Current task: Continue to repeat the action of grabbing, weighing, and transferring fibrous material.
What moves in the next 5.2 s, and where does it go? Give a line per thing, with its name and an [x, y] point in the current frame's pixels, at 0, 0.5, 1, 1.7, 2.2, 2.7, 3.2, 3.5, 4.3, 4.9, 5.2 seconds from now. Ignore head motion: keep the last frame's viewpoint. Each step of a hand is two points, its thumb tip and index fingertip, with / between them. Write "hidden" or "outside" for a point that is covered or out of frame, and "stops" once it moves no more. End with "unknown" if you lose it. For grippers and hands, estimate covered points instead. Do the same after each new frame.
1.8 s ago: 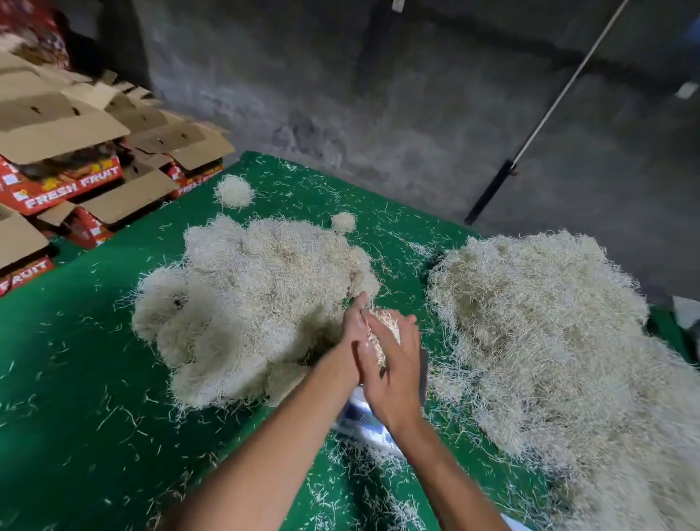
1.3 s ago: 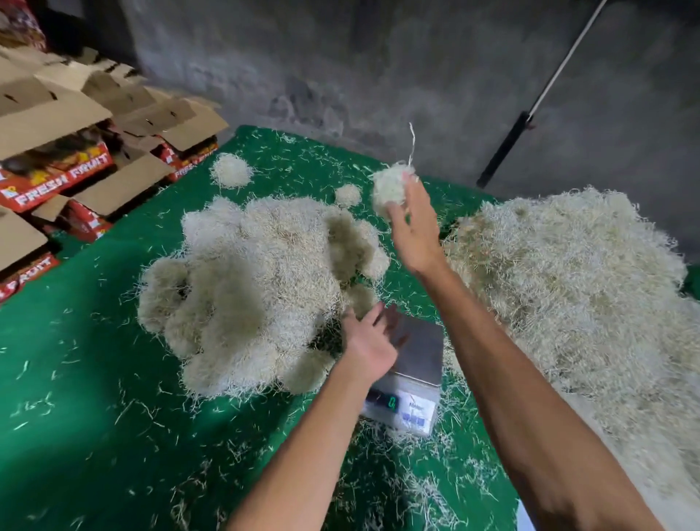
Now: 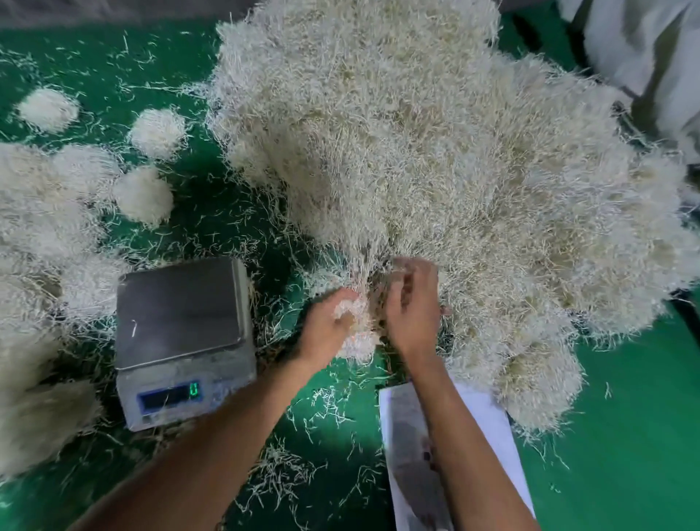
bunch of pale fibers: [357, 323] [331, 331] [251, 327] [89, 399] outside [67, 402] [104, 304] [127, 322] [127, 325] [127, 325] [110, 330]
left hand: [351, 315]/[358, 295] [331, 366]/[306, 308] [245, 348]/[235, 348] [41, 468]/[44, 401] [66, 437]/[31, 463] [34, 422]/[10, 408] [2, 389]/[42, 370] [47, 422]/[69, 409] [20, 300]/[72, 321] [16, 265]/[54, 260] [7, 320]/[25, 312]
right hand: [401, 273]/[397, 263] [354, 332]/[346, 319] [322, 318]/[332, 310] [138, 319]/[116, 316] outside [64, 301]/[121, 345] [98, 332]/[109, 270] [125, 359]/[136, 280] [141, 306]/[163, 290] [146, 277]/[149, 300] [130, 313]/[155, 279]

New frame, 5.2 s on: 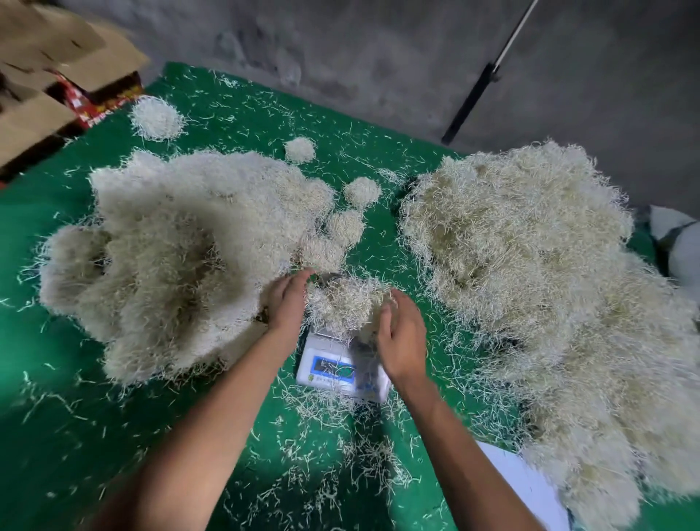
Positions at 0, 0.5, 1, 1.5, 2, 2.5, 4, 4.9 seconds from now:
bunch of pale fibers: [347, 305] [358, 316] [351, 310] [336, 302] [338, 305] [301, 259] [371, 313] [371, 313]
left hand: [310, 273]/[312, 272] [286, 332]/[284, 321] [334, 337]/[312, 283] [326, 295]/[325, 270] [328, 294]/[310, 293] [293, 254]/[279, 231] [355, 289]/[353, 292] [296, 338]/[298, 329]
right hand: [387, 302]/[394, 289] [389, 339]/[398, 335] [367, 331]/[387, 303] [341, 326]/[338, 285] [360, 309]/[361, 271] [344, 273]/[359, 249] [482, 334]/[482, 351] [436, 335]/[417, 343]

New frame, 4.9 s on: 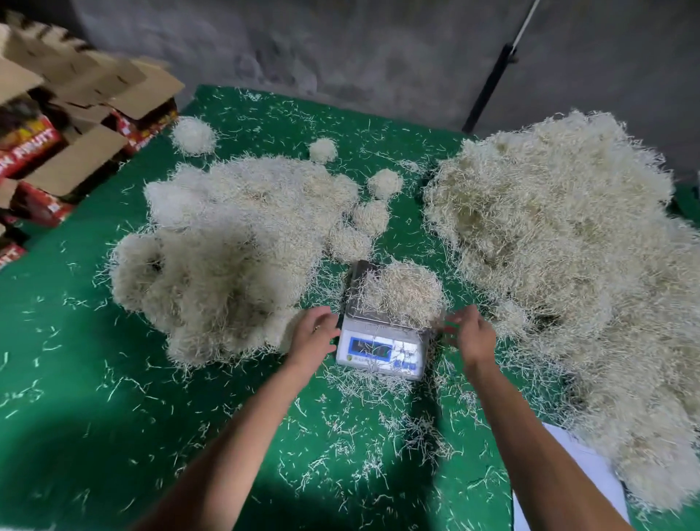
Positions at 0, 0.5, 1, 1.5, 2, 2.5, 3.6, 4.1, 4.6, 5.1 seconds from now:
bunch of pale fibers: [401, 293] [406, 285] [436, 305] [433, 297] [389, 291] [387, 285] [374, 278] [352, 254] [360, 254] [317, 265]
left hand: [333, 316]/[334, 308] [435, 261]/[392, 264] [446, 311]/[442, 294] [449, 282]/[465, 292] [398, 270]/[404, 280] [382, 278]/[368, 268] [316, 261]/[321, 268] [343, 258]/[348, 252] [365, 276]/[370, 273] [325, 253]/[351, 249]
right hand: [467, 307]/[449, 318] [423, 276]/[417, 278] [487, 280]/[480, 303] [489, 282]/[464, 290] [557, 264]/[535, 290] [465, 301]/[462, 307] [379, 287]/[411, 271] [355, 224]/[380, 243] [353, 231]/[362, 219] [307, 274]/[300, 240]

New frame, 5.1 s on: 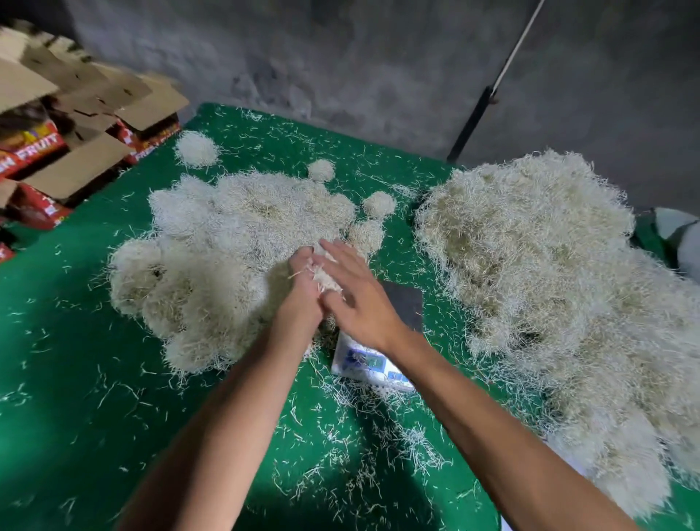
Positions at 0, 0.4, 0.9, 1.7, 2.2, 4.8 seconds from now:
bunch of pale fibers: [326, 274] [340, 277] [359, 208] hidden hidden hidden
bunch of pale fibers: hidden hidden hidden [487, 326] [483, 386] [471, 318]
left hand: [333, 264]/[356, 261] [302, 245]/[344, 262] [338, 257]/[370, 273] [513, 312]/[497, 306] [491, 402]/[476, 373] [475, 309]/[489, 320]
right hand: [320, 281]/[313, 250] [332, 281]/[333, 261] [375, 205]/[394, 173] [470, 351]/[474, 335] [511, 362]/[528, 356] [499, 349]/[490, 334]

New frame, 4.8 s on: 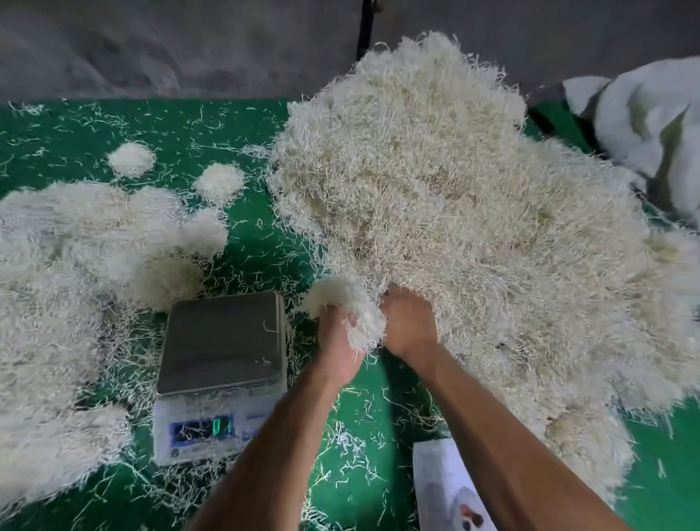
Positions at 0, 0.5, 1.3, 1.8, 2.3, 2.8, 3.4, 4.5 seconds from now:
bunch of pale fibers: [348, 309] [300, 314] [165, 331] [128, 291] [184, 312] [198, 337] [204, 348] [204, 348]

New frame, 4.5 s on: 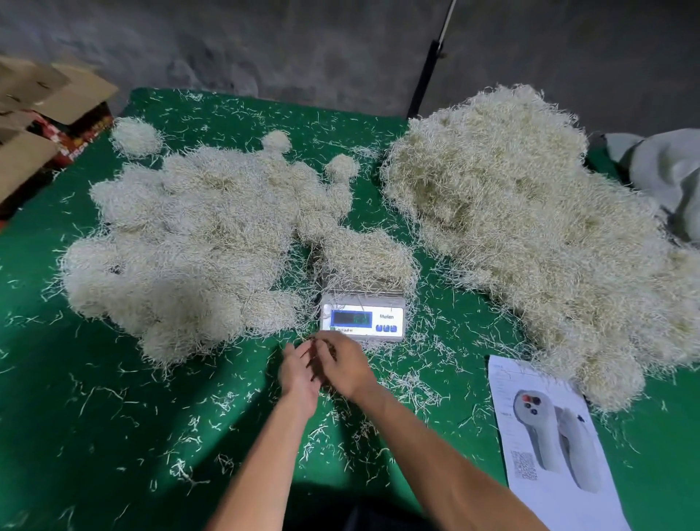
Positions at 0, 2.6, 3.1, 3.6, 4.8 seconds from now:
bunch of pale fibers: [367, 264] hidden [374, 216] [359, 238] [370, 265]
right hand: [320, 340]/[313, 340] [399, 186]/[403, 183] [396, 225]/[396, 231] [438, 228]/[437, 235] [421, 252]/[419, 255]

